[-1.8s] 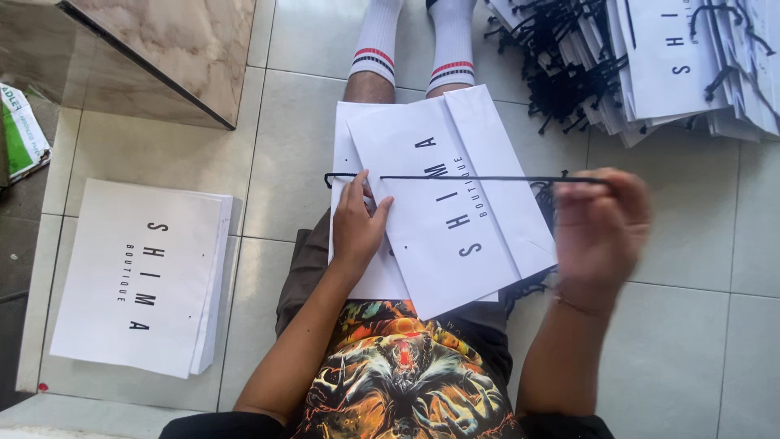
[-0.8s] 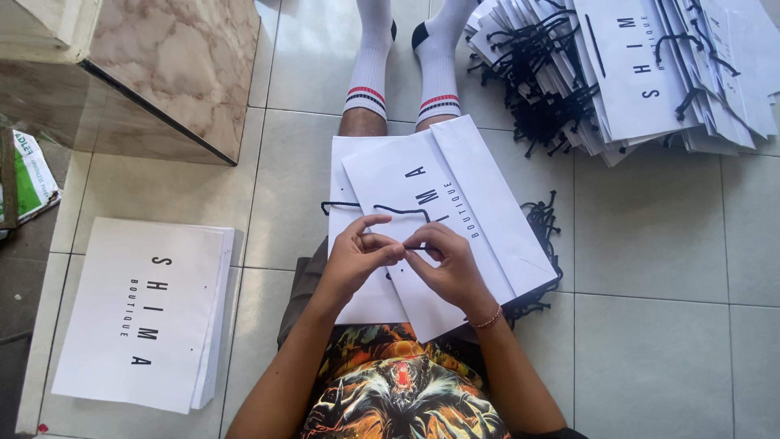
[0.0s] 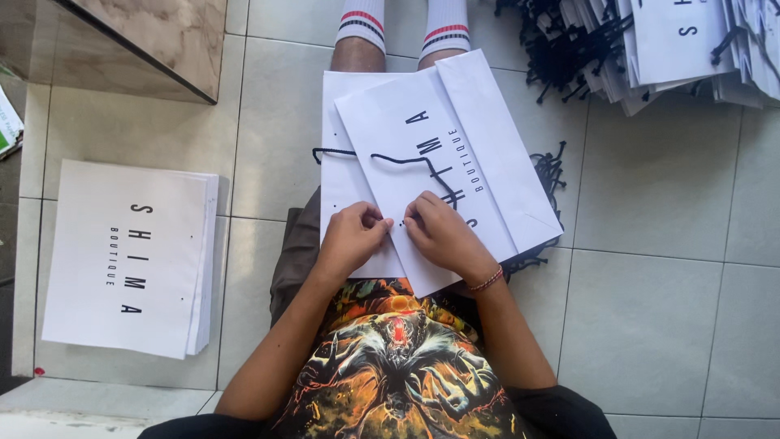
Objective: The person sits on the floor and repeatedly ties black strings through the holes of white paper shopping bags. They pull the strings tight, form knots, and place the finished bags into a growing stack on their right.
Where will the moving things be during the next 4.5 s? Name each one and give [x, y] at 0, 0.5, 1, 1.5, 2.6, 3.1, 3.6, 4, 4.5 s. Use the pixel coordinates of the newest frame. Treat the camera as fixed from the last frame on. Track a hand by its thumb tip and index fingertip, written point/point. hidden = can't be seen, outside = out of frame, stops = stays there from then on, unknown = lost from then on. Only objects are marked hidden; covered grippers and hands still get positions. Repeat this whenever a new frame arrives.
white paper shopping bag: [447, 171] [447, 170] [448, 168] [446, 165] [443, 161] [443, 161] [443, 161] [443, 161] [432, 177]
black handle string: [429, 165] [430, 164] [429, 169] [428, 162] [392, 196] [397, 206] [398, 212] [384, 189] [371, 224]
left hand: [388, 222]/[381, 217] [394, 218]/[390, 211] [402, 222]/[400, 222] [394, 216]/[390, 214] [410, 212]/[410, 207] [404, 227]/[412, 215] [411, 229]/[415, 221] [397, 200]/[397, 188] [353, 168]/[348, 161]
right hand: [406, 218]/[407, 218] [396, 233]/[401, 226] [411, 227]/[405, 216] [406, 223]/[401, 207] [404, 213]/[403, 206] [415, 219]/[407, 214] [423, 219]/[416, 219] [414, 202]/[400, 190] [402, 238]/[386, 222]

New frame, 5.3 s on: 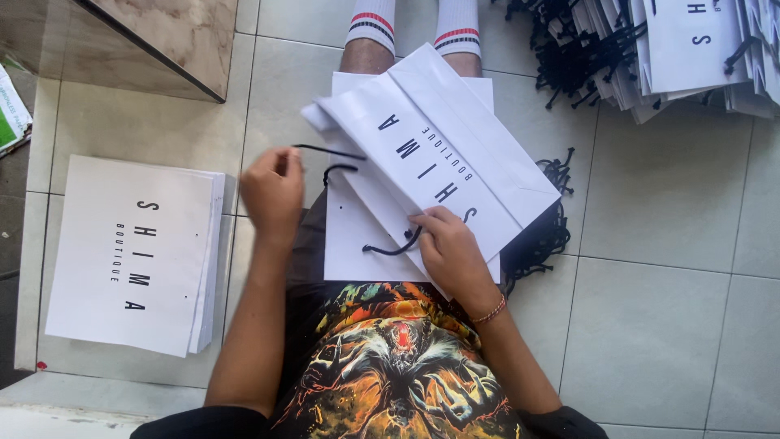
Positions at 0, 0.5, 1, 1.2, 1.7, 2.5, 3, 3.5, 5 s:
white paper shopping bag: [436, 168] [436, 158] [432, 156] [444, 163] [758, 75] [697, 43] stops
white paper shopping bag: [366, 232] [366, 232] [366, 232] [366, 232] [445, 181] [433, 156] [462, 197] stops
black handle string: [392, 249] [391, 251] [367, 163] [383, 170] hidden hidden hidden hidden hidden
black handle string: hidden hidden hidden hidden hidden [591, 161] [477, 189] [490, 208] [482, 201]
left hand: [293, 153]/[295, 155] [392, 216]/[388, 213] [368, 190]/[370, 179] [382, 202]/[386, 194] [385, 184]/[369, 171] [362, 176]/[329, 131] [419, 243]/[391, 213] [402, 195]/[399, 189] [367, 187]/[362, 179]
right hand: [420, 225]/[408, 220] [402, 224]/[409, 225] [451, 259]/[436, 291] [478, 242]/[502, 214] [750, 161]/[738, 146] [602, 149]/[609, 147] [465, 200]/[475, 186] [401, 210]/[394, 200] [382, 183]/[384, 180]

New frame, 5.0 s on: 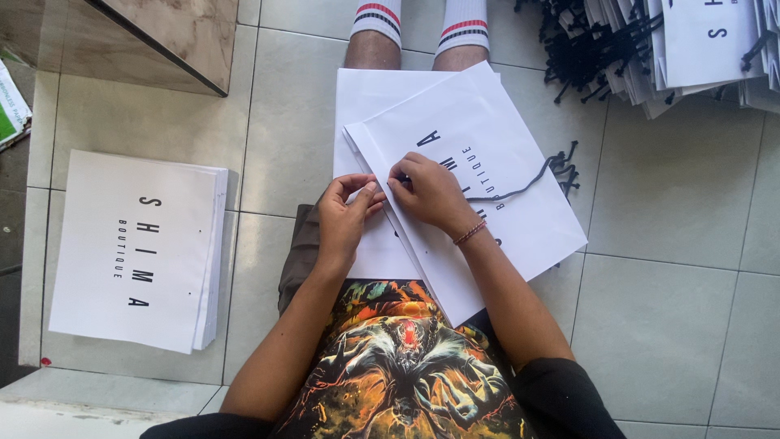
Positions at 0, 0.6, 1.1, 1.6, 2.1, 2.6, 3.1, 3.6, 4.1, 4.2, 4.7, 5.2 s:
black handle string: [490, 199] [492, 199] [485, 186] [396, 177] [407, 181] [408, 189] [411, 187] [409, 185] [545, 176] [521, 165] [427, 187] [428, 188]
left hand: [373, 184]/[367, 175] [385, 183]/[386, 180] [392, 192]/[376, 179] [367, 178]/[382, 177] [398, 179]/[395, 173] [397, 188]/[400, 190] [411, 197]/[411, 188] [403, 188]/[404, 181] [392, 192]/[367, 152] [385, 183]/[369, 150] [425, 218]/[428, 206] [418, 224]/[405, 203]
right hand: [388, 180]/[389, 177] [395, 188]/[391, 182] [401, 186]/[395, 178] [392, 203]/[394, 152] [417, 189]/[403, 174] [403, 194]/[405, 198] [421, 188]/[415, 186] [415, 181]/[406, 171] [707, 197]/[709, 190] [623, 183]/[636, 167] [437, 221]/[431, 209] [427, 225]/[424, 218]

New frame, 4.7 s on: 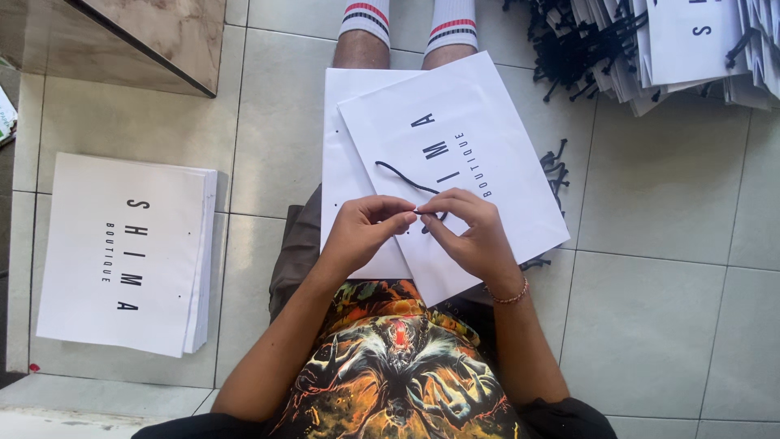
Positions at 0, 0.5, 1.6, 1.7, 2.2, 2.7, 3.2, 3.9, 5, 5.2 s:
black handle string: [414, 184] [416, 184] [422, 187] [422, 186] [423, 189] [428, 179] [403, 196] [408, 208] [401, 196] [392, 187]
left hand: [412, 215]/[416, 204] [406, 222]/[393, 200] [405, 235]/[402, 225] [405, 232]/[405, 227] [408, 232]/[404, 237] [417, 238]/[419, 236] [404, 228]/[420, 223] [412, 221]/[414, 227] [417, 214]/[412, 205] [390, 208]/[371, 191]
right hand: [424, 218]/[418, 206] [414, 222]/[410, 215] [415, 235]/[410, 231] [416, 235]/[411, 230] [419, 234]/[414, 226] [418, 233]/[411, 212] [422, 233]/[418, 214] [414, 225]/[419, 227] [426, 211]/[423, 214] [502, 141]/[534, 121]

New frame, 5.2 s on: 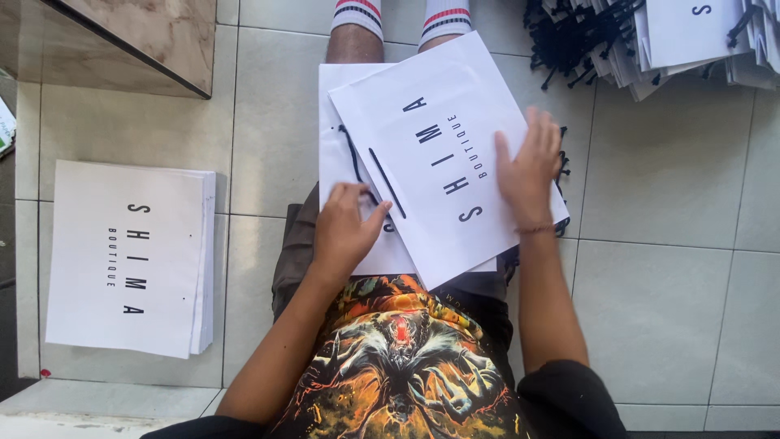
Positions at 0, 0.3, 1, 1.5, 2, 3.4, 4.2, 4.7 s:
white paper shopping bag: [447, 159] [455, 133] [422, 183] [436, 178] [445, 177] stops
black handle string: [388, 183] [389, 156] [320, 142] [325, 155] stops
black handle string: hidden hidden hidden [531, 131] [453, 195] [471, 187] [466, 186] [472, 183]
left hand: [388, 204]/[368, 188] [387, 194]/[383, 170] [359, 203]/[346, 182] [384, 214]/[367, 212] [392, 202]/[395, 192] [375, 204]/[366, 195] [353, 172]/[354, 161] [361, 171]/[365, 165]
right hand: [498, 132]/[531, 110] [565, 122]/[568, 100] [505, 201]/[505, 186] [521, 163]/[522, 150] [442, 203]/[438, 192] [380, 201]/[375, 197] [351, 184]/[362, 173] [375, 169]/[371, 168]

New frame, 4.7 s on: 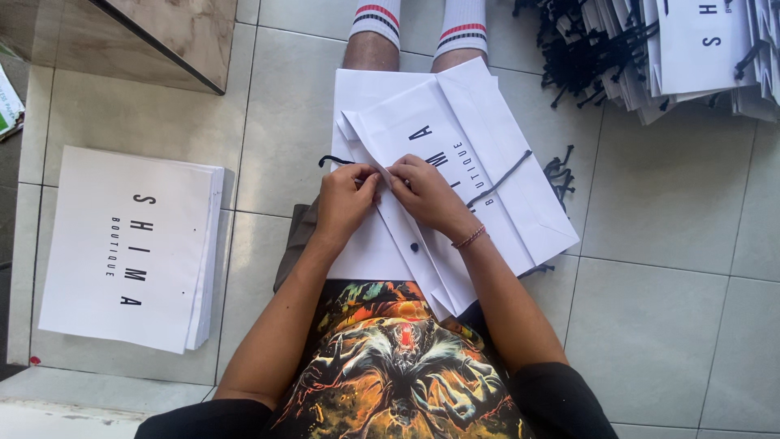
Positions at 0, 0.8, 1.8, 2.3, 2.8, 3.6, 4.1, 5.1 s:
black handle string: [481, 195] [481, 193] [402, 171] [405, 179] [410, 179] [401, 179] [448, 163] [433, 164]
left hand: [372, 176]/[375, 170] [381, 184]/[376, 179] [398, 182]/[399, 173] [395, 182]/[399, 190] [409, 188]/[410, 180] [399, 198]/[384, 161] [384, 175]/[364, 151] [413, 221]/[399, 202]
right hand: [387, 175]/[382, 174] [393, 177]/[387, 170] [408, 180]/[398, 163] [403, 181]/[412, 188] [418, 179]/[410, 176] [409, 181]/[400, 175] [510, 176]/[503, 170] [421, 221]/[416, 218]

